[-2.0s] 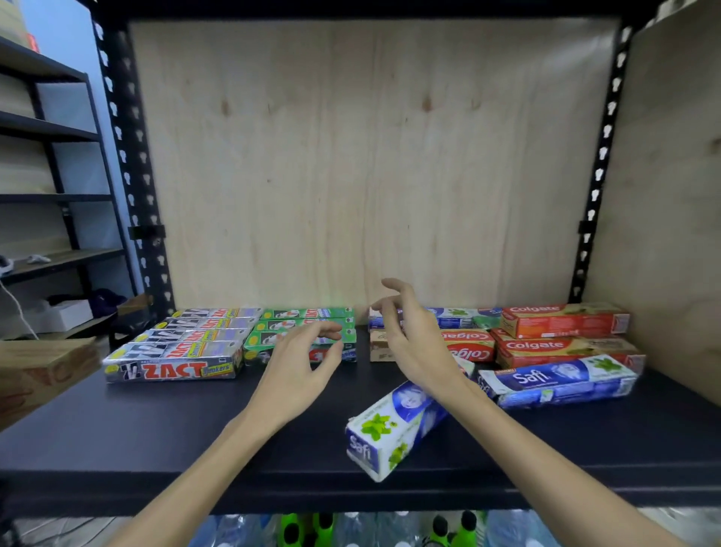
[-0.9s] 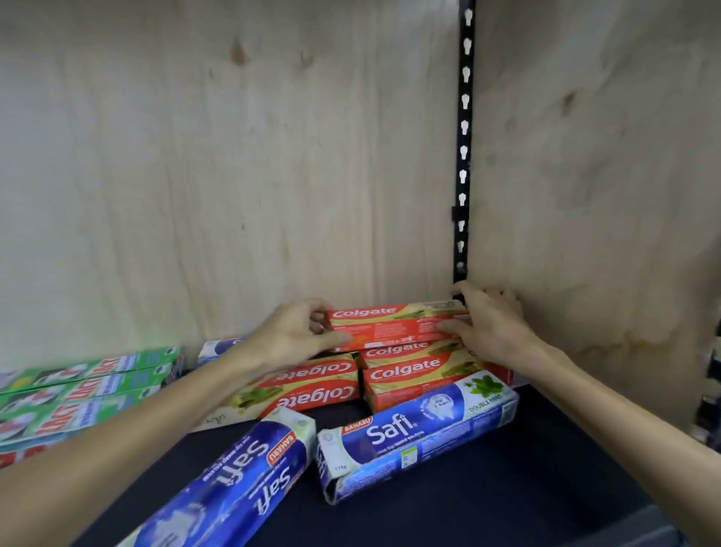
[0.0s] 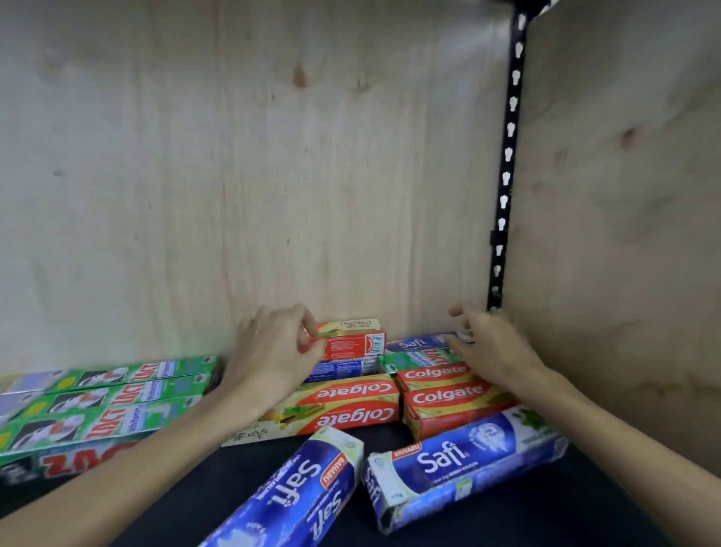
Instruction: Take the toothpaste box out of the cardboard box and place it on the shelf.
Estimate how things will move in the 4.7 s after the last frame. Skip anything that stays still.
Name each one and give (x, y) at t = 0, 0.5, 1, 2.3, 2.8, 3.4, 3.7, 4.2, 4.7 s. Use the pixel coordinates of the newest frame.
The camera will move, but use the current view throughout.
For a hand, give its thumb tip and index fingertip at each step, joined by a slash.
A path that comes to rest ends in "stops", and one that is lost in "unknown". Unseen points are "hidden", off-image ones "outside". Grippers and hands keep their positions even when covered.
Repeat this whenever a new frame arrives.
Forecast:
red Colgate toothpaste box: (338, 339) (300, 350) stops
green Zact toothpaste box: (417, 360) (433, 355) (438, 328) outside outside outside (61, 531) (97, 469) (94, 468)
left hand: (328, 337)/(317, 331) (415, 364)/(389, 342) (399, 346)/(380, 319) outside unknown
right hand: (447, 332)/(451, 309) (473, 337)/(491, 314) (472, 325)/(504, 289) outside outside outside/(1, 516) (102, 534)/(156, 411) (114, 484)/(172, 380) (116, 481)/(175, 386)

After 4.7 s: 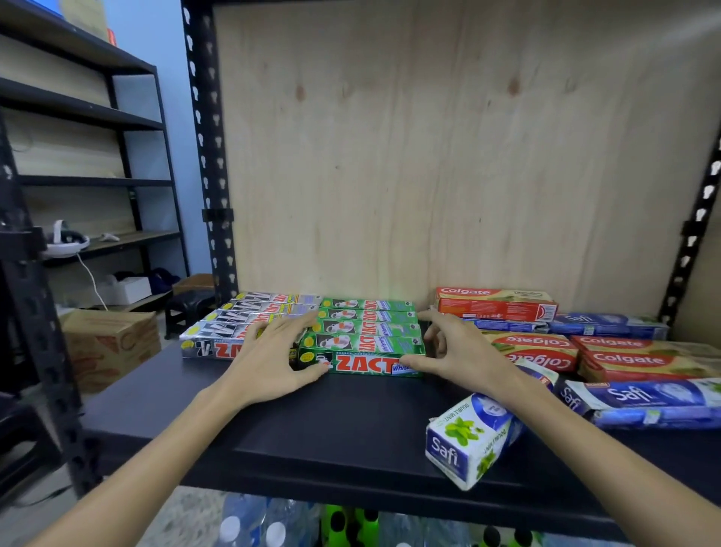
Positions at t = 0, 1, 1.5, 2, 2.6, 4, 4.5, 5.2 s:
red Colgate toothpaste box: (496, 305) (498, 299) (511, 342) (511, 355) (502, 372) (515, 366) (515, 370) (538, 374)
blue Safi toothpaste box: (490, 423) (490, 423) (490, 423) (490, 423) (490, 423) (490, 423) (490, 423) (470, 426)
blue Safi toothpaste box: (501, 325) (501, 325) (501, 325) (501, 325) (492, 316) (475, 318) stops
left hand: (328, 361)/(317, 308) (465, 291)/(457, 292) (460, 331)/(450, 325) (462, 343)/(450, 337) (450, 314)/(451, 302) (504, 351)/(484, 312) (502, 357)/(485, 315) (457, 455)/(442, 378)
right hand: (401, 357)/(415, 312) (540, 297)/(554, 275) (581, 322)/(582, 306) (595, 338)/(587, 329) (536, 323)/(528, 291) (549, 335)/(538, 315) (556, 343)/(545, 320) (536, 440)/(519, 372)

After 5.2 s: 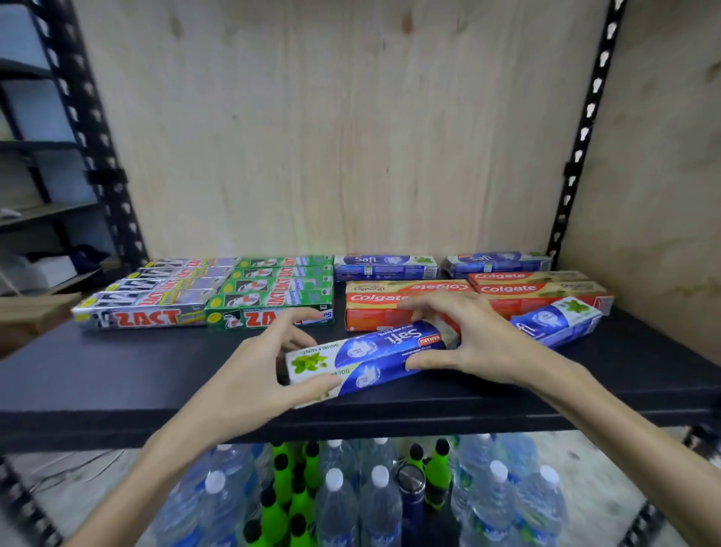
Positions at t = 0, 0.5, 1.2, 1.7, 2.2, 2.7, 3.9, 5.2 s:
red Colgate toothpaste box: (389, 308) (389, 308) (389, 308) (389, 308) (389, 308) (389, 308) (418, 323) (250, 368)
red Colgate toothpaste box: (406, 288) (406, 288) (406, 288) (406, 288) (406, 288) (406, 288) (424, 299) (261, 332)
blue Safi toothpaste box: (366, 360) (301, 373) (240, 394) (293, 346) (383, 253) (386, 272) (393, 274) (393, 274)
left hand: (336, 384)/(327, 320) (240, 377)/(208, 336) (190, 461)/(179, 416) (229, 372)/(222, 310) (345, 261)/(341, 242) (352, 278)/(349, 261) (419, 336)/(392, 255) (221, 378)/(220, 312)
right hand: (408, 362)/(403, 308) (345, 409)/(358, 340) (294, 393)/(301, 326) (335, 357)/(336, 296) (414, 255)/(421, 232) (424, 269)/(427, 263) (444, 332)/(433, 255) (264, 378)/(300, 292)

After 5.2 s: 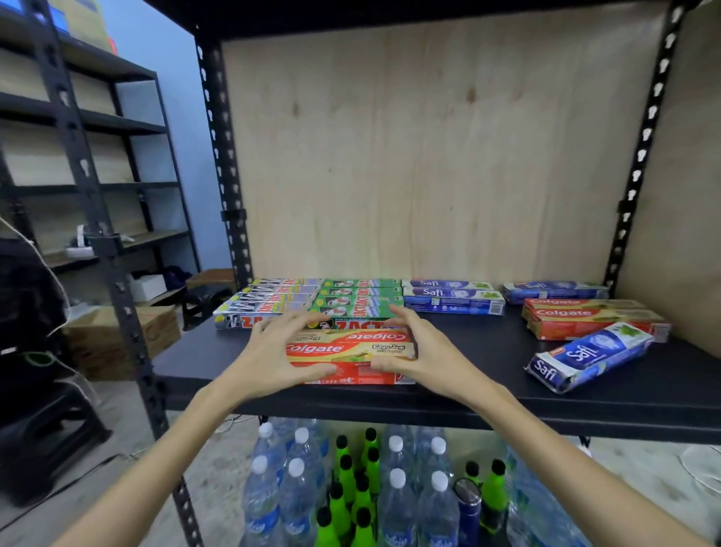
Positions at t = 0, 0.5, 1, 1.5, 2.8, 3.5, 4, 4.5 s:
red Colgate toothpaste box: (351, 336) (329, 341) stops
blue Safi toothpaste box: (590, 355) (590, 355) (569, 352) (487, 329) (464, 303) (473, 295) stops
blue Safi toothpaste box: (554, 291) (554, 291) (554, 291) (554, 291) (554, 291) (556, 288) (559, 274) (493, 289)
left hand: (335, 363)/(329, 317) (554, 346)/(529, 328) (539, 372)/(517, 333) (444, 336)/(443, 305) (422, 322)/(418, 281) (532, 289)/(512, 273) (526, 277)/(504, 258) (464, 291)/(435, 261)
right hand: (369, 363)/(387, 305) (634, 322)/(615, 314) (607, 348)/(618, 325) (522, 340)/(529, 313) (485, 316)/(492, 283) (573, 286)/(600, 281) (584, 279)/(609, 257) (530, 296)/(553, 290)

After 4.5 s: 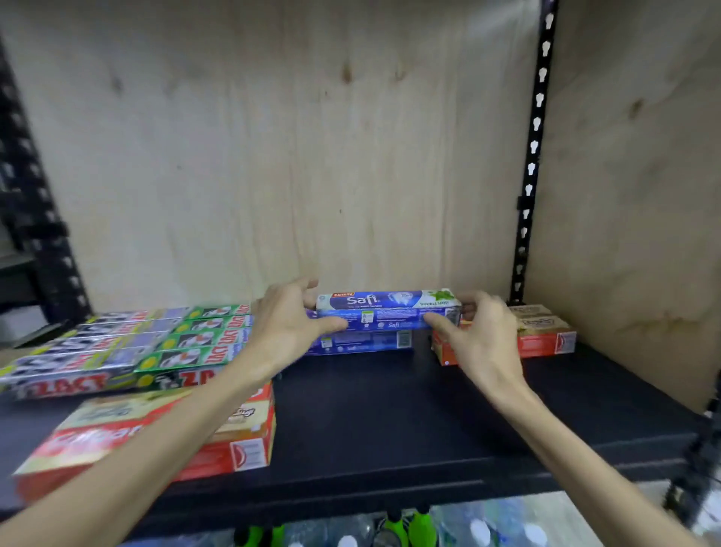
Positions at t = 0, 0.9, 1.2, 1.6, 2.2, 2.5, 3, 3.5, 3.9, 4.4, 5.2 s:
red Colgate toothpaste box: (152, 449) (152, 449) (152, 449) (152, 449) (152, 449) (152, 449) (152, 449) (152, 449) (152, 449) (152, 449) (170, 443)
blue Safi toothpaste box: (386, 309) (347, 353) (358, 351) (347, 356) stops
red Colgate toothpaste box: (530, 337) (530, 337) (530, 337) (492, 336) (479, 325) (460, 313) stops
red Colgate toothpaste box: (524, 312) (524, 312) (524, 312) (485, 313) (471, 303) (454, 292) stops
left hand: (346, 316)/(314, 279) (301, 373)/(298, 322) (347, 365)/(334, 305) (464, 354)/(427, 297) (445, 337)/(430, 317) (429, 320)/(416, 306) (425, 319)/(405, 290) (443, 305)/(411, 276) (435, 352)/(402, 300) (340, 423)/(309, 362) (113, 470)/(80, 390)
right hand: (426, 315)/(452, 304) (392, 357)/(419, 338) (406, 352)/(441, 314) (495, 348)/(532, 298) (488, 339)/(513, 288) (486, 326)/(497, 283) (481, 322)/(496, 275) (479, 321)/(496, 281) (464, 364)/(490, 300) (380, 469)/(428, 374) (205, 471)/(248, 377)

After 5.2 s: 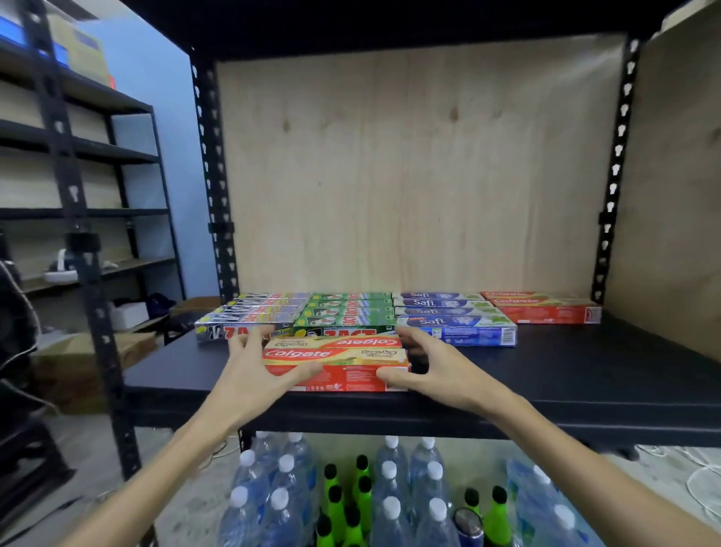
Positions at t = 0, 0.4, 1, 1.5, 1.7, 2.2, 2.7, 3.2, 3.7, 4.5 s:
red Colgate toothpaste box: (336, 368) (352, 367) (513, 369) (579, 345) (563, 329) (552, 317) (559, 315) stops
red Colgate toothpaste box: (336, 342) (336, 342) (336, 342) (336, 342) (336, 342) (336, 342) (336, 342) (336, 342) (336, 342) (338, 366)
left hand: (319, 368)/(278, 325) (338, 379)/(293, 318) (467, 376)/(453, 351) (556, 336)/(545, 319) (548, 326)/(535, 312) (529, 321)/(508, 294) (543, 311)/(512, 284) (538, 340)/(500, 302) (352, 360)/(305, 326) (316, 366)/(284, 353)
right hand: (380, 374)/(391, 327) (397, 376)/(400, 338) (580, 376)/(568, 347) (658, 351)/(637, 321) (645, 336)/(623, 311) (593, 326)/(614, 283) (594, 320)/(616, 285) (590, 341)/(607, 299) (430, 362)/(442, 316) (383, 346)/(378, 367)

